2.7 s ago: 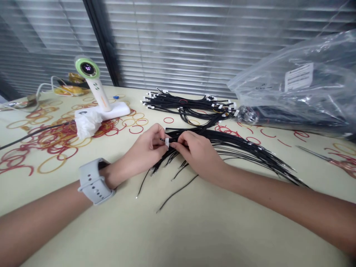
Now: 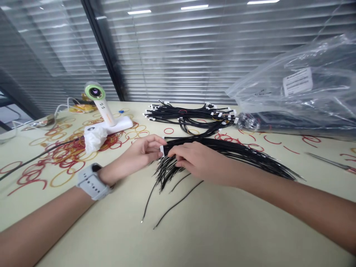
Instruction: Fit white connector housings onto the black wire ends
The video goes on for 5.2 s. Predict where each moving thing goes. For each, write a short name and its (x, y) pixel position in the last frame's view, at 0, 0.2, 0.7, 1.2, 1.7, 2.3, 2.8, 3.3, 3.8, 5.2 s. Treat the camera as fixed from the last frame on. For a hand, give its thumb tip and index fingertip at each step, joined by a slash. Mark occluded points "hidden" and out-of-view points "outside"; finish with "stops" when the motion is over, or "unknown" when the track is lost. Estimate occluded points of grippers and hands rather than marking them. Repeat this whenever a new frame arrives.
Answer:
right hand: (178, 160)/(174, 163) (174, 161)/(175, 166) (180, 152)/(179, 156) (184, 154)/(185, 157) (184, 156)/(184, 159) (182, 157)/(182, 159) (185, 150)/(181, 153) (181, 156)/(178, 160) (179, 159)/(179, 163) (184, 155)/(175, 153)

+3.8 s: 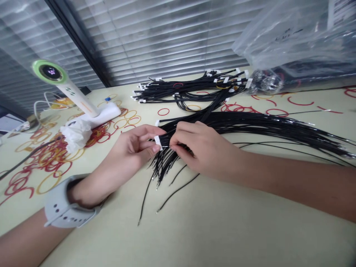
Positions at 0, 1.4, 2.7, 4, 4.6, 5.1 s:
long black wire harness with white connector: hidden (164, 138) (157, 141) (154, 137) (149, 134) (149, 134)
right hand: (176, 144)/(176, 150) (182, 139)/(169, 139) (176, 147)/(179, 152) (175, 140)/(167, 142) (193, 124)/(192, 125) (190, 124)/(191, 126)

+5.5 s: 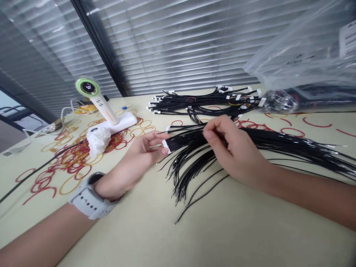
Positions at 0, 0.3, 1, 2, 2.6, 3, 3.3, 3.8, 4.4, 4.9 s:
long black wire harness with white connector: (170, 145) (176, 149) (178, 154) (172, 148) (172, 147) (173, 148) (173, 148) (179, 154) (173, 145) (173, 144)
left hand: (174, 149)/(171, 138) (179, 155)/(179, 143) (180, 159)/(182, 148) (175, 152)/(173, 140) (175, 153)/(175, 140) (175, 153)/(175, 141) (176, 154)/(177, 141) (182, 158)/(183, 147) (177, 149)/(177, 138) (175, 148)/(177, 137)
right hand: (207, 137)/(207, 137) (201, 152)/(196, 154) (204, 155)/(197, 157) (195, 157)/(195, 161) (199, 150)/(195, 150) (202, 148)/(199, 149) (200, 148)/(198, 150) (195, 155)/(195, 156) (199, 150)/(196, 145) (202, 147)/(196, 149)

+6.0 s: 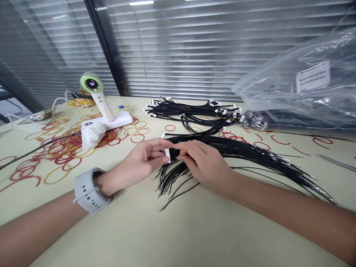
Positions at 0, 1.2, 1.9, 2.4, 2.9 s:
long black wire harness with white connector: (171, 154) (232, 83) outside outside outside
short black cable with white connectors at both ends: (199, 134) (199, 134) (199, 134) (208, 131) (210, 134)
right hand: (184, 155)/(174, 149) (221, 77)/(223, 105) unknown

